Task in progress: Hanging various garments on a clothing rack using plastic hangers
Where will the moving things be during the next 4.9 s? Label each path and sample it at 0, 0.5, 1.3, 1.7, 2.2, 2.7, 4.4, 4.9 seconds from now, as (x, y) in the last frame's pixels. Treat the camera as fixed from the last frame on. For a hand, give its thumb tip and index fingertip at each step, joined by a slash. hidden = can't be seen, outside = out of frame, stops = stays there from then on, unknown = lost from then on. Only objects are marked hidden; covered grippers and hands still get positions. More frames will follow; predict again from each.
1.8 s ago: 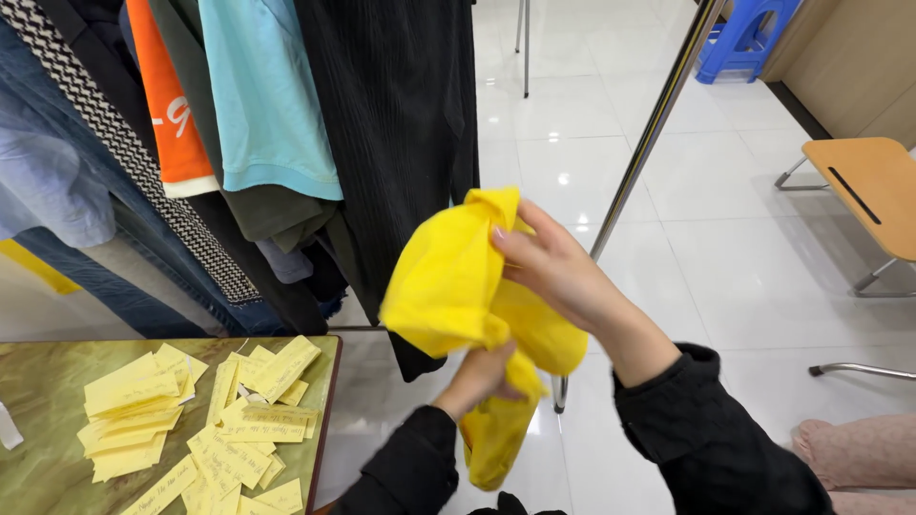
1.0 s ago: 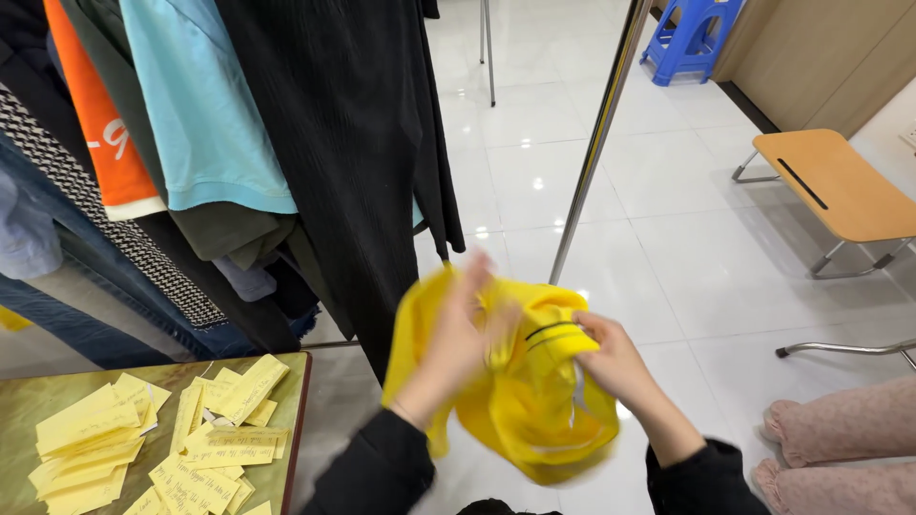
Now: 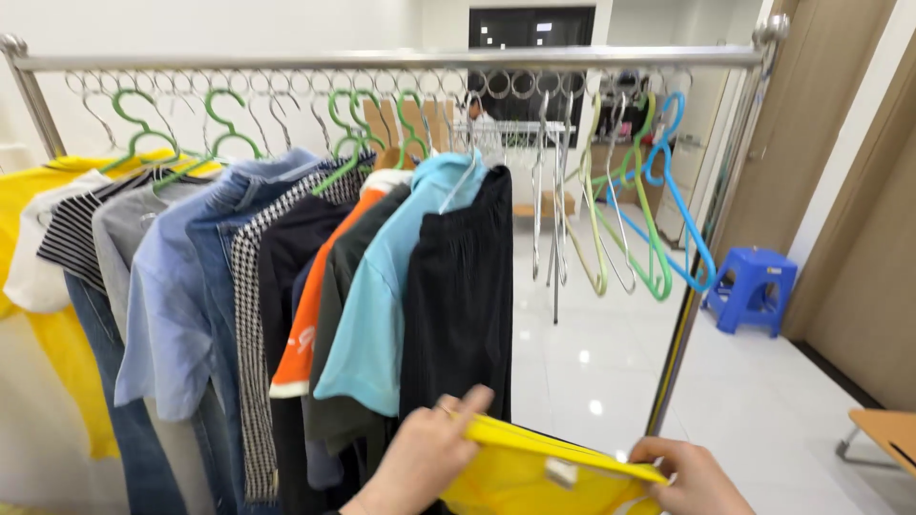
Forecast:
yellow polo shirt: (544, 472) (469, 361) (485, 447) (478, 490) outside outside outside (611, 496)
silver wire hanger: (538, 215) (539, 186) (559, 380) outside outside outside outside (638, 447)
left hand: (467, 440)/(470, 433) (467, 266)/(472, 274) (459, 307)/(473, 308) (463, 377)/(471, 370) outside/(610, 493) outside (539, 466)/(525, 454) (553, 433)/(546, 411)
right hand: (659, 489)/(629, 477) (542, 221)/(564, 195) (599, 479)/(600, 469) outside outside outside outside unknown

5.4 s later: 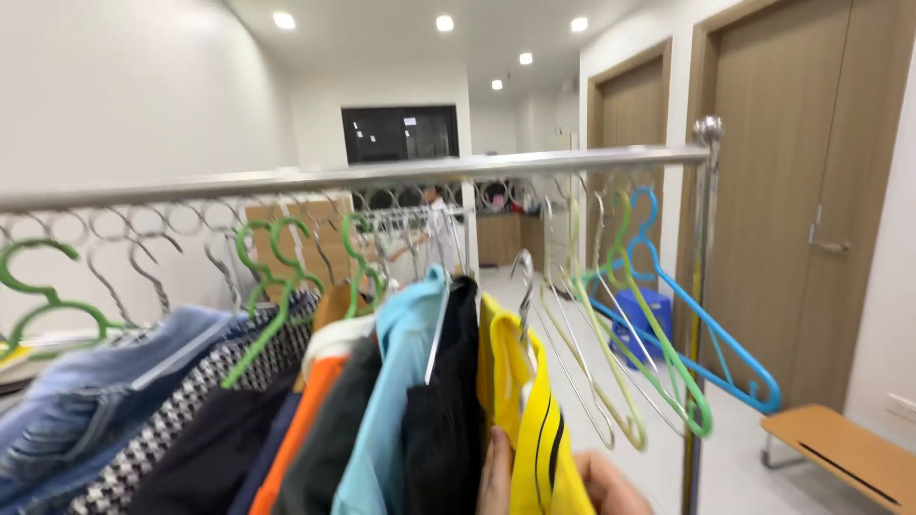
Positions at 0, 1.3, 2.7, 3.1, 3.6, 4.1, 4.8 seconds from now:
yellow polo shirt: (532, 429) (501, 448) (467, 492) stops
silver wire hanger: (525, 336) (466, 256) hidden hidden hidden hidden hidden
left hand: (495, 428)/(504, 426) (535, 491)/(517, 443) unknown
right hand: (557, 481)/(544, 499) (493, 447)/(500, 399) outside outside outside outside outside

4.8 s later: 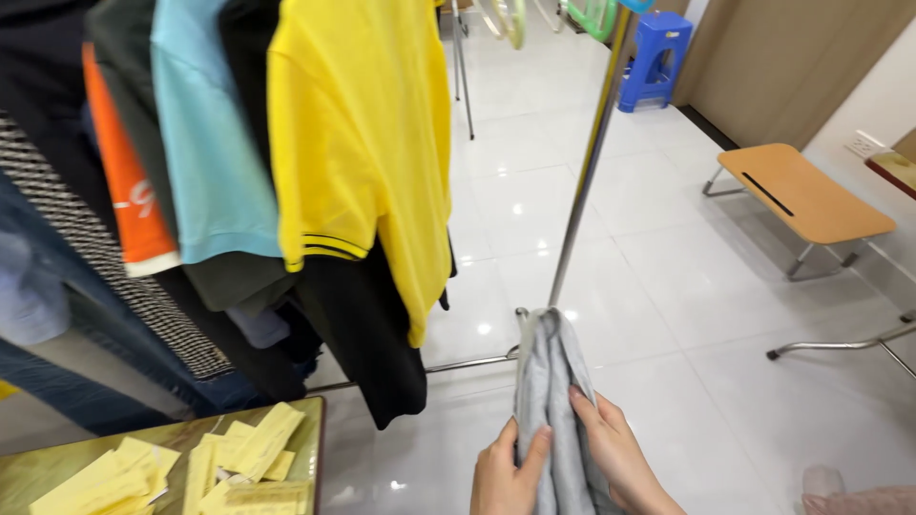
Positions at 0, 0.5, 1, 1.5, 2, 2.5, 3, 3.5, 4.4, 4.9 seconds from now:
gray T-shirt: (552, 408) (579, 384) (571, 371) (544, 345) (654, 392) (608, 404) (631, 467) (569, 393) (432, 167) (466, 203)
silver wire hanger: hidden hidden hidden hidden hidden hidden hidden hidden outside (519, 87)
left hand: (546, 431)/(539, 427) (478, 387)/(477, 413) (424, 320)/(435, 326) (607, 444)/(549, 432) (572, 273)/(587, 286) (483, 301)/(481, 290) (551, 407)/(579, 365) (496, 344)/(525, 352) (428, 143)/(433, 154) (454, 151)/(479, 157)
right hand: (571, 390)/(548, 399) (628, 369)/(615, 362) (656, 339)/(634, 330) (564, 232)/(546, 216) (660, 412)/(656, 375) (687, 382)/(675, 387) (631, 418)/(589, 418) (697, 370)/(666, 336) (466, 6)/outside (541, 142)/(535, 106)

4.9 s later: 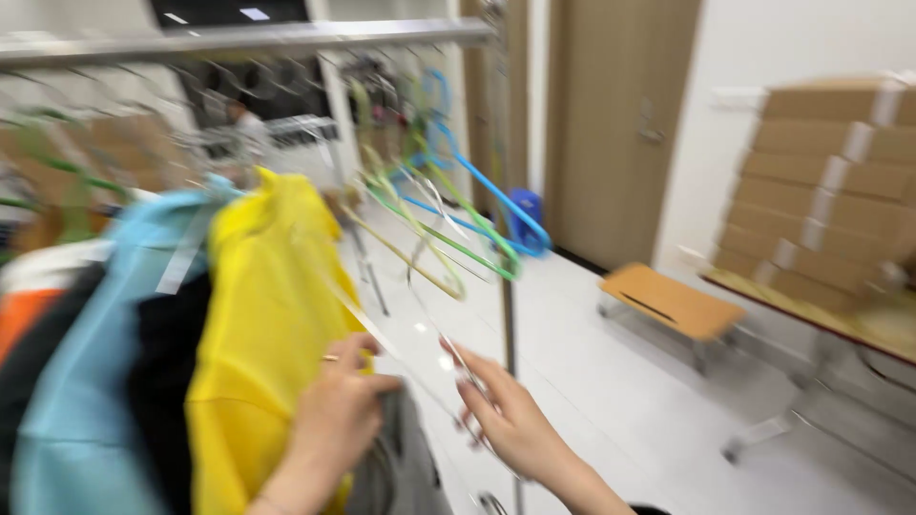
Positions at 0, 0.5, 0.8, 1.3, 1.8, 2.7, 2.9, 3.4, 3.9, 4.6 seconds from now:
gray T-shirt: (401, 465) outside outside outside outside outside outside outside (425, 434) (390, 296)
silver wire hanger: (429, 365) outside outside outside outside outside outside outside (466, 434) (318, 163)
left hand: (376, 397)/(403, 396) (416, 479)/(438, 458) (439, 502)/(458, 485) outside/(468, 507) outside outside outside outside (453, 466)/(438, 438) (382, 350)/(395, 321)
right hand: (459, 382)/(444, 343) outside outside outside outside outside outside outside unknown

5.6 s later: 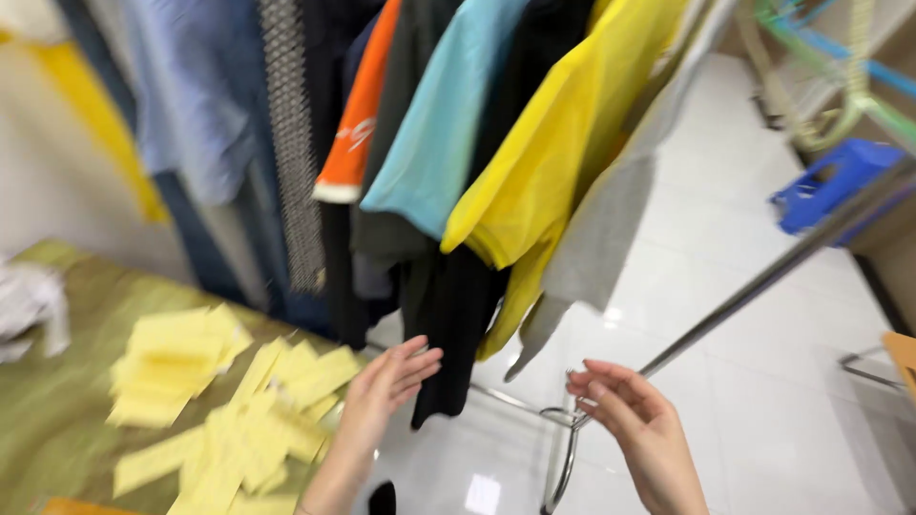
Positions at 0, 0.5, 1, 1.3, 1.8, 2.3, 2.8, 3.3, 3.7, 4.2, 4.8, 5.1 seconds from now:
lavender shorts: hidden outside outside outside outside (22, 394) (559, 434) (716, 514) outside (743, 514) (715, 323) (693, 231)
pale green plastic hanger: (816, 93) (816, 93) (816, 93) (816, 93) (816, 93) (816, 93) (816, 93) (816, 93) (816, 93) (816, 93) (816, 93) (840, 13)
left hand: (397, 348)/(424, 337) outside outside outside outside outside (451, 474)/(446, 426) outside/(702, 476) (666, 470)/(677, 463) (592, 451)/(600, 447) (653, 274)/(664, 264) (658, 189)/(681, 181)
right hand: (591, 388)/(583, 366) (395, 376)/(383, 366) (237, 432)/(236, 419) (260, 448)/(257, 441) (243, 434)/(244, 427) (301, 386)/(299, 374) (599, 444)/(599, 404) (739, 484)/(706, 450) outside/(723, 478) (786, 447)/(772, 435) outside (811, 63)/(803, 60)

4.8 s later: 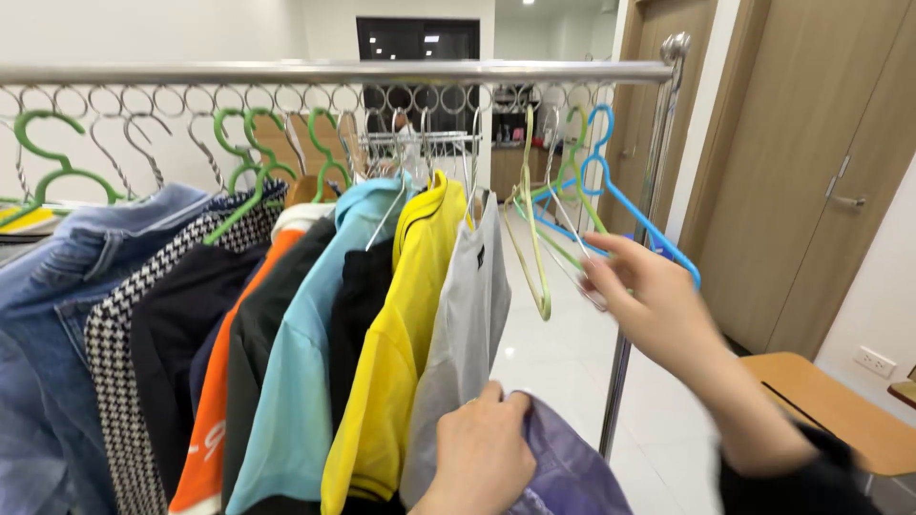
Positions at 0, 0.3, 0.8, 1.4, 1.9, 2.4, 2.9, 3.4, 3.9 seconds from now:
lavender shorts: (565, 465) (515, 394) (522, 456) outside outside outside outside outside (556, 410)
pale green plastic hanger: (532, 236) (528, 223) (599, 356) outside outside (799, 514) (698, 491) (877, 509) (566, 351)
left hand: (511, 436)/(517, 421) (483, 363)/(495, 352) (483, 363)/(502, 350) (559, 455)/(559, 439) (630, 468)/(658, 447) (680, 466)/(626, 438) (601, 477)/(555, 454) (603, 429)/(602, 401) (521, 365)/(533, 361)
right hand: (589, 272)/(578, 257) (529, 252)/(525, 250) (659, 451)/(634, 409) outside outside outside outside outside (598, 465)/(595, 456)

